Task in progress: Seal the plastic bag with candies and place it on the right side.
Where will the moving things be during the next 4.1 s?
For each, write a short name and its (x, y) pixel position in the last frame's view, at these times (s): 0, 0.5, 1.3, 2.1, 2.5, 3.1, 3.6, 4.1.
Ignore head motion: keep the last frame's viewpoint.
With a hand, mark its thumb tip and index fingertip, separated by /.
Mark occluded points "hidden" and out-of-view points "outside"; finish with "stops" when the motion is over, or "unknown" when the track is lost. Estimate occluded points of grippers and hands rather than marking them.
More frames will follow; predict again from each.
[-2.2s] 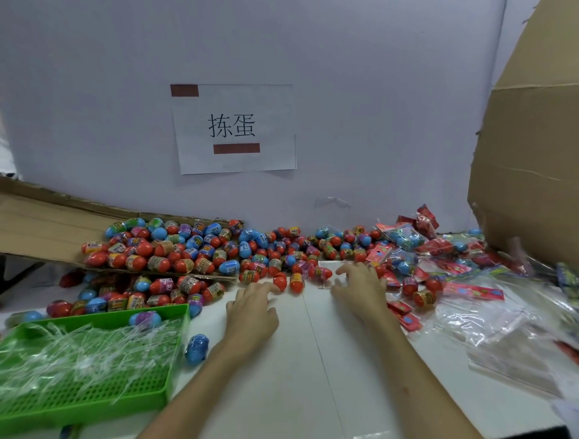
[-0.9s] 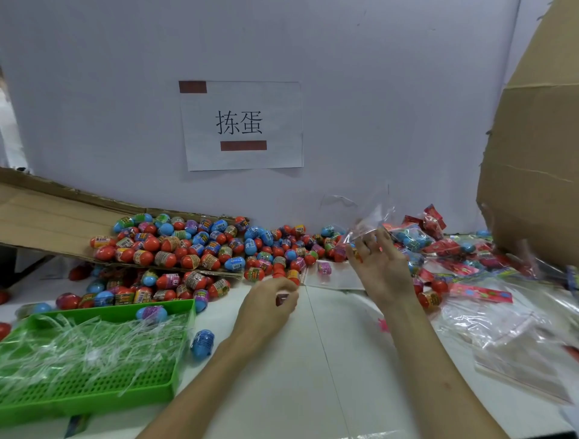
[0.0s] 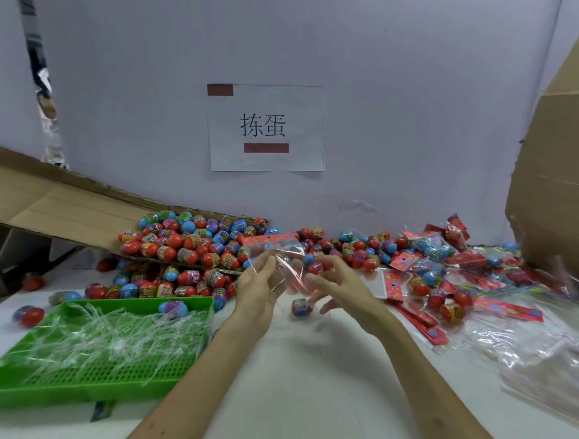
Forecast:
clear plastic bag with red header: (277, 260) (291, 267) (273, 263) (282, 263) (262, 265) (262, 267) (282, 267) (278, 268)
red egg candy with blue label: (301, 308) (301, 308) (300, 278) (280, 276) (258, 277) (260, 276) (276, 278) (279, 279)
red egg candy with orange label: (316, 284) (316, 284) (316, 284) (316, 284) (316, 284) (318, 281) (299, 270) (278, 256)
left hand: (275, 259)/(280, 251) (290, 269)/(298, 266) (263, 256)/(266, 255) (281, 260)/(284, 256) (260, 262)/(257, 263) (262, 260)/(259, 262) (277, 260)/(278, 259) (284, 266)/(284, 260)
right hand: (303, 277)/(310, 265) (320, 264)/(317, 271) (300, 277)/(306, 266) (300, 280)/(285, 272) (293, 290)/(312, 250) (316, 282)/(312, 259) (300, 270)/(305, 266) (302, 278)/(286, 260)

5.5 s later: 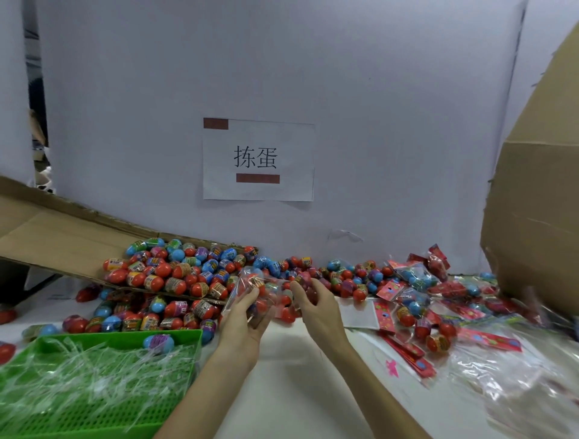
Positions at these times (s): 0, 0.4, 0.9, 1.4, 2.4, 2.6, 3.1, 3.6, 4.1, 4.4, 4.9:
clear plastic bag with red header: (256, 292) (253, 299) (262, 294) (274, 296) (265, 298) (263, 298) (260, 296) (275, 294) (311, 300) (306, 301) (309, 306)
red egg candy with blue label: (259, 306) (256, 307) (263, 306) (274, 308) (264, 310) (265, 310) (276, 307) (287, 304) (298, 302) stops
red egg candy with orange label: (256, 283) (253, 289) (260, 286) (269, 282) (254, 290) (255, 290) (255, 288) (266, 287) (299, 281) (299, 281) (306, 278)
red egg candy with patterned label: (286, 314) (289, 337) (292, 321) (298, 316) (283, 305) (281, 306) (278, 306) (277, 306) (319, 304) (314, 308) (321, 310)
red egg candy with purple label: (308, 294) (282, 305) (283, 293) (282, 288) (272, 289) (273, 289) (287, 289) (302, 289) (316, 289) (314, 289) (315, 294)
left hand: (262, 289)/(262, 287) (260, 292)/(262, 289) (265, 290)/(266, 289) (276, 288)/(278, 281) (270, 292)/(276, 293) (272, 291)/(280, 294) (269, 289)/(276, 292) (279, 290)/(288, 295) (266, 279)/(291, 310) (295, 290)/(294, 296) (306, 318)/(299, 297)
right hand: (292, 282)/(292, 290) (282, 299)/(272, 315) (281, 305)/(276, 285) (293, 285)/(282, 289) (286, 296)/(289, 289) (282, 296)/(277, 295) (286, 294)/(276, 294) (309, 306)/(303, 282) (319, 280)/(319, 279) (321, 280)/(319, 282) (317, 282)/(316, 279)

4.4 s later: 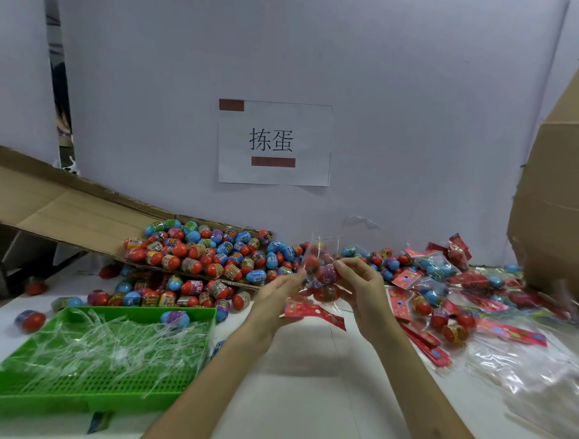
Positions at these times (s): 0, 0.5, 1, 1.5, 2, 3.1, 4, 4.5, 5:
clear plastic bag with red header: (319, 285) (322, 290) (304, 298) (294, 302) (298, 304) (292, 308) (307, 330) (302, 333) (301, 338)
red egg candy with blue label: (307, 287) (310, 290) (291, 303) hidden hidden (277, 320) (294, 340) (288, 339) (288, 340)
red egg candy with orange label: (312, 264) (320, 262) (291, 271) (289, 279) (289, 279) (278, 294) (308, 303) (302, 306) (304, 312)
red egg candy with patterned label: (327, 292) (334, 294) (312, 301) (299, 316) (298, 314) (301, 320) (317, 341) (311, 349) (309, 352)
red egg candy with purple label: (327, 273) (328, 279) (310, 284) (309, 297) (313, 291) (297, 300) (317, 322) (313, 328) (313, 331)
left hand: (308, 274)/(307, 280) (319, 302)/(312, 282) (298, 272)/(295, 264) (297, 286)/(300, 275) (297, 272)/(296, 269) (271, 264)/(279, 264) (306, 285)/(317, 280) (295, 273)/(309, 282) (304, 282)/(317, 280)
right hand: (335, 265)/(333, 267) (331, 267)/(329, 264) (305, 275)/(309, 273) (283, 299)/(288, 283) (287, 295)/(292, 281) (300, 279)/(307, 282) (307, 274)/(304, 272) (304, 278)/(305, 269) (314, 275)/(310, 272)

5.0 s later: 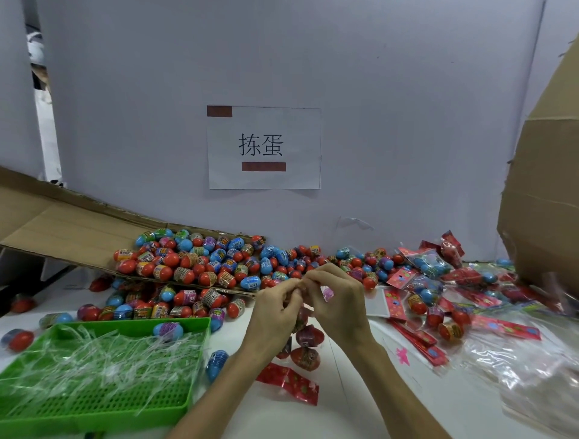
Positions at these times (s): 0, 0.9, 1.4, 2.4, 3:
clear plastic bag with red header: (297, 344) (294, 340) (292, 327) (305, 306) (307, 308)
red egg candy with blue label: (284, 347) (281, 345) (276, 335) (289, 317) (294, 317)
red egg candy with orange label: (299, 318) (295, 315) (279, 309) (289, 293) (289, 297)
red egg candy with patterned label: (306, 358) (304, 354) (301, 334) (316, 311) (318, 311)
red egg candy with purple label: (309, 337) (308, 333) (297, 313) (308, 294) (308, 293)
thin clear adhesive backing strip: (308, 282) (330, 283) hidden hidden hidden
left hand: (298, 287)/(311, 284) (288, 285)/(304, 287) (264, 279)/(280, 276) (283, 277)/(291, 267) (292, 279)/(294, 292)
right hand: (308, 279)/(304, 277) (342, 261)/(341, 264) (345, 278)/(380, 246) (315, 275)/(308, 274) (322, 277)/(312, 290)

